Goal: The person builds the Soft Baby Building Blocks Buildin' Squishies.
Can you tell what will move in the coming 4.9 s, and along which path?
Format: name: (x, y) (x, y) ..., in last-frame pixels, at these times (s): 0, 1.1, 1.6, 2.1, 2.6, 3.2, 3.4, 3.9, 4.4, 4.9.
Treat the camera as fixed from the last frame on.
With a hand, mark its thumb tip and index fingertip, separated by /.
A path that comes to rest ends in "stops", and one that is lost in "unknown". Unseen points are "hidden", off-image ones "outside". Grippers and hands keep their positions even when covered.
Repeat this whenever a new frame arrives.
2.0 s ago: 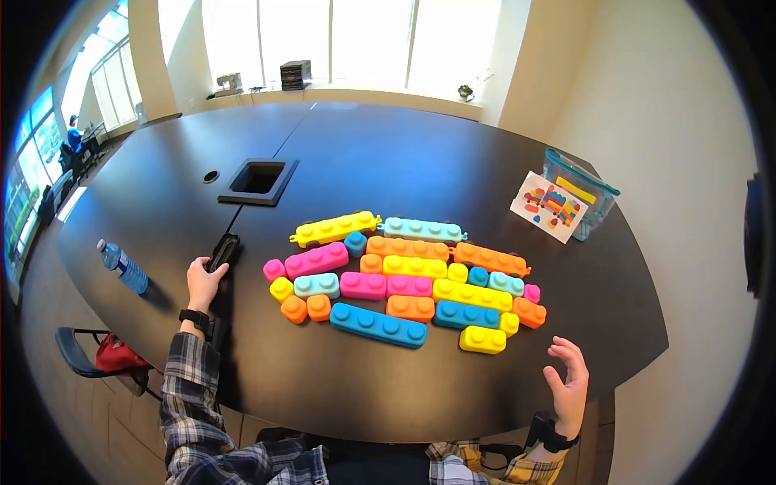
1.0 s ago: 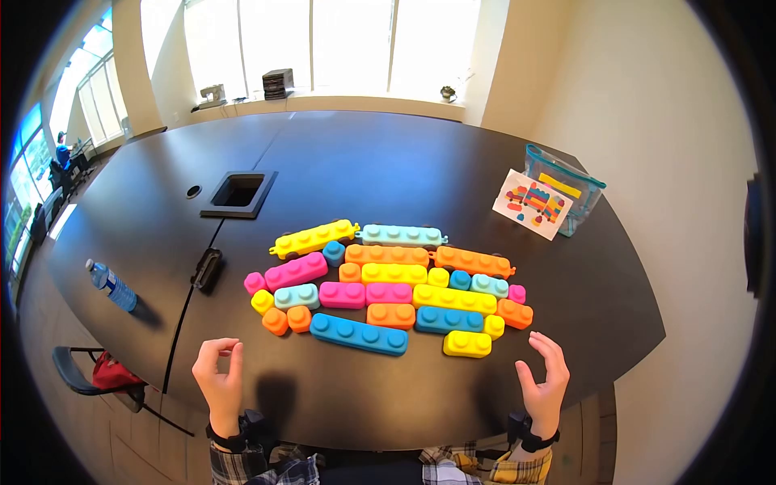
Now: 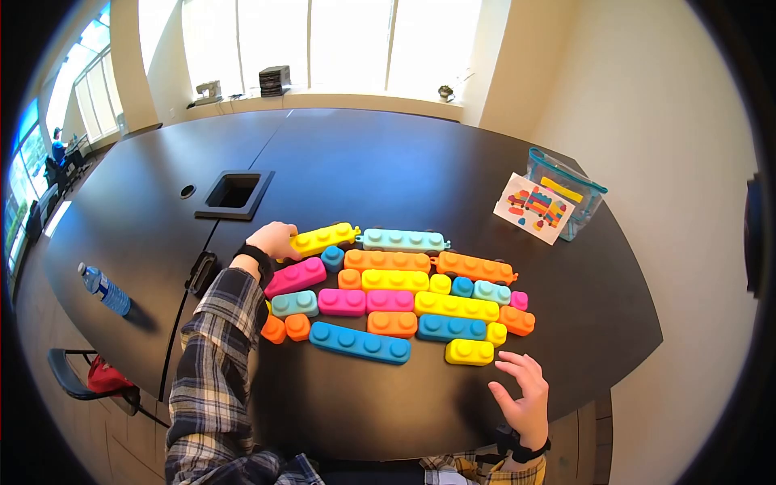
yellow wheeled base block: (323, 238) (398, 382) (388, 374) stops
small pink one-stud block: (251, 288) (251, 288) (251, 288) (251, 288) (251, 288) (251, 286) (252, 286) (327, 349) (349, 365) (350, 365)
left hand: (299, 256)/(293, 236) (361, 393)/(364, 365) (354, 393)/(351, 363) (357, 386)/(351, 359) (356, 387)/(351, 358) (239, 290)/(252, 271) (243, 289)/(252, 275) (316, 358)/(313, 343) (353, 371)/(344, 357) (354, 371)/(342, 358)
right hand: (488, 382)/(499, 363) (440, 391)/(440, 371) (437, 381)/(434, 366) (439, 373)/(436, 361) (438, 373)/(436, 361) (438, 373)/(433, 361) stops

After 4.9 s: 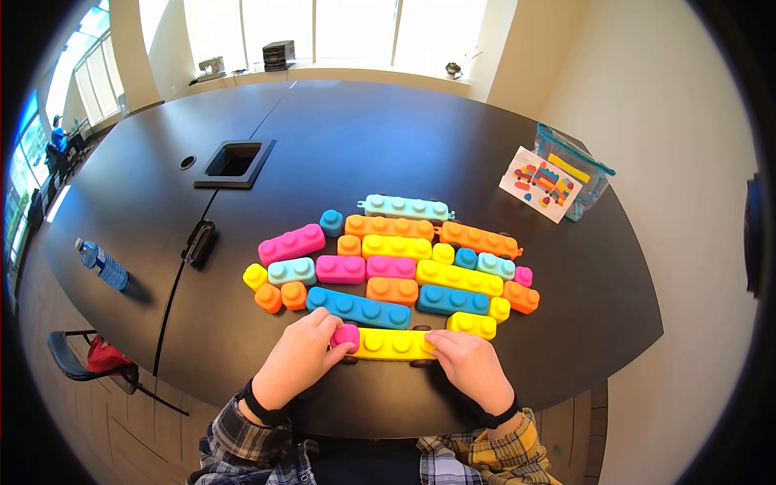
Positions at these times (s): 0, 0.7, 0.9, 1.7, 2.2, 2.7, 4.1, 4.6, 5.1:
pink three-stud block: (292, 244) (292, 244) (292, 244) (340, 271) (411, 337) (405, 341) stops
small yellow one-stud block: (255, 275) (255, 275) (255, 275) (255, 275) (255, 275) (255, 275) (255, 275) (257, 276) (251, 260)
left hand: (350, 345)/(338, 330) (353, 351)/(355, 324) (321, 314)/(318, 277) (306, 279)/(307, 256) (353, 354)/(353, 315) (344, 346)/(346, 324) (347, 344)/(351, 326) (251, 283)/(265, 260) (251, 268)/(243, 244)

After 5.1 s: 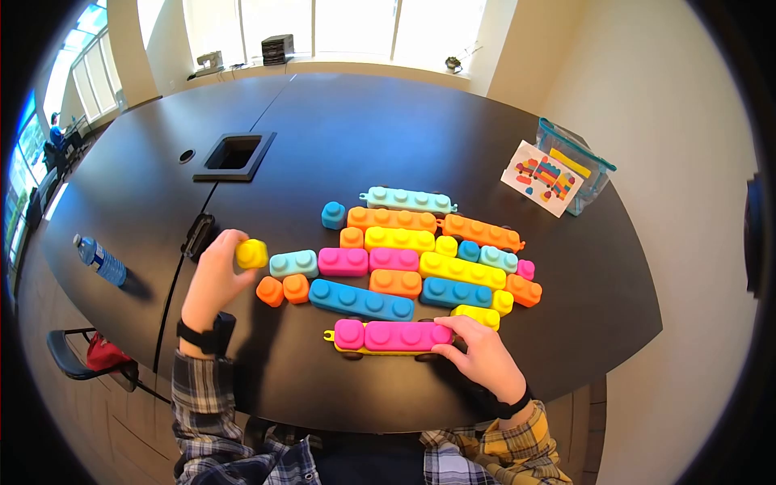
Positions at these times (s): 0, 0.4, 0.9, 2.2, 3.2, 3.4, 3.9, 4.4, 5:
pink three-stud block: (412, 336) (412, 337) (413, 336) (405, 336) (400, 346) stops
small yellow one-stud block: (252, 253) (377, 333) stops
light blue two-stud block: (293, 264) (293, 264) (293, 264) (292, 253) (428, 329) stops
left hand: (253, 262)/(245, 238) (373, 349)/(379, 313) (373, 347)/(381, 311) (279, 262)/(276, 243) (366, 349)/(373, 305) (364, 347)/(375, 311) stops

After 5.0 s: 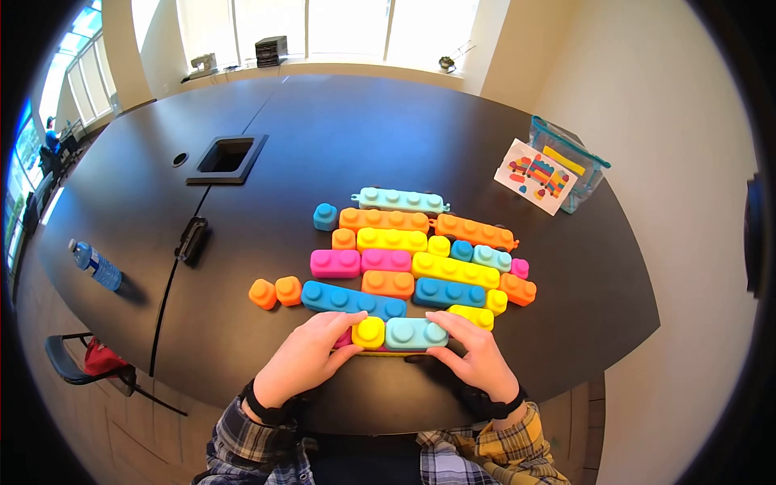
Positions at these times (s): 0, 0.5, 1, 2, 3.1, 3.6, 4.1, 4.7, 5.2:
yellow wheeled base block: (383, 354) (376, 353) (379, 354) (374, 353) (381, 358) (379, 354) (380, 353) (376, 360) (297, 248)
pink three-stud block: (394, 352) (391, 350) (390, 350) (389, 351) hidden hidden hidden hidden (295, 241)
small yellow one-stud block: (369, 332) (366, 332) (365, 332) (363, 332) (367, 328) (363, 332) (363, 331) (358, 339) (249, 249)
light blue two-stud block: (416, 333) (415, 334) (412, 334) (425, 335) (421, 340) (416, 347) (414, 348) (408, 355) (297, 231)
small orange one-stud block: (263, 293) (264, 295) (366, 318) (399, 330) (398, 339) (399, 330) (399, 330) (394, 337) (267, 219)
small orange one-stud block: (289, 290) (289, 290) (289, 290) hidden (402, 303) (438, 328) (435, 329) (431, 336) (299, 197)
left hand: (357, 349)/(363, 314) (261, 305)/(268, 282) (373, 337)/(376, 295) (329, 311)/(330, 264) (393, 328)/(404, 269) (353, 350)/(360, 310) (349, 348)/(357, 313) (351, 359)/(357, 322) (266, 265)/(246, 233)
right hand: (427, 349)/(429, 313) (426, 349)/(427, 312) (423, 352)/(427, 310) (422, 352)/(426, 312) (406, 322)/(407, 266) (440, 345)/(442, 307) (432, 350)/(433, 311) (423, 358)/(424, 322) (427, 318)/(430, 267)

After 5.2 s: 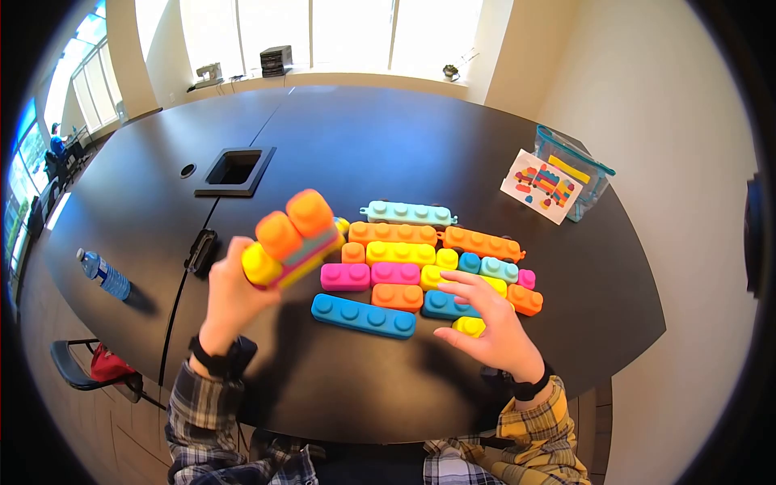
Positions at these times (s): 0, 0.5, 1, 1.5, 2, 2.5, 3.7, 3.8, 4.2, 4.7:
yellow wheeled base block: (308, 263) (299, 242) (298, 254) (290, 260) stops
pink three-stud block: (306, 256) (300, 234) (299, 246) stops
small yellow one-stud block: (259, 263) (271, 231) (269, 244) stops
light blue two-stud block: (308, 246) (305, 222) (304, 234) stops
small orange one-stud block: (278, 234) (287, 209) (284, 221) stops
small orange one-stud block: (309, 212) (309, 196) (307, 209) stops
light blue wheeled base block: (409, 213) (409, 213) (409, 213) (406, 213) (407, 204) (401, 330) (406, 362) stops
left hand: (277, 279)/(257, 247) (277, 253)/(263, 223) (278, 269)/(265, 232) (345, 319)/(341, 305) (347, 340)/(344, 329) (365, 361)/(350, 292) (370, 378)/(372, 349) (370, 378)/(372, 350) (369, 378)/(370, 349) (375, 382)/(372, 346)
right hand: (436, 331)/(439, 282) (438, 312)/(436, 282) (448, 263)/(450, 237) (421, 213)/(419, 200) (423, 217)/(415, 195) (432, 349)/(420, 308) (450, 367)/(448, 350) (451, 367)/(449, 350) (452, 366)/(450, 343) (434, 236)/(434, 216)

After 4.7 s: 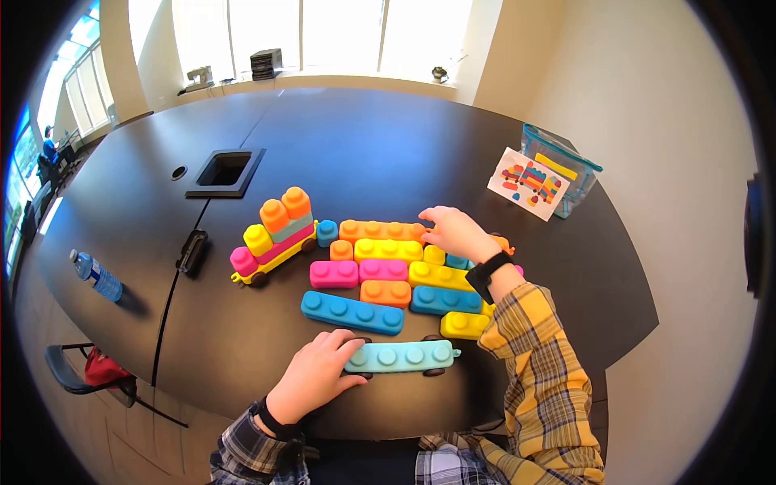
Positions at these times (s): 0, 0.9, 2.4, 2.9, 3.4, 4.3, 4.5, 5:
long orange four-stud block: (383, 232) (414, 214) (395, 350) stops
small teal one-stud block: (326, 233) (326, 233) (326, 233) (326, 233) (326, 233) (345, 212) (353, 250) (345, 344)
left hand: (365, 377)/(362, 341) (355, 365)/(346, 322) (346, 355)/(349, 328) (347, 353)/(346, 329) (344, 350)/(344, 324) (332, 215)/(336, 209) (340, 257)/(351, 234) (339, 351)/(344, 337)
right hand: (421, 233)/(421, 214) (451, 215)/(459, 202) (437, 358)/(442, 338) stops

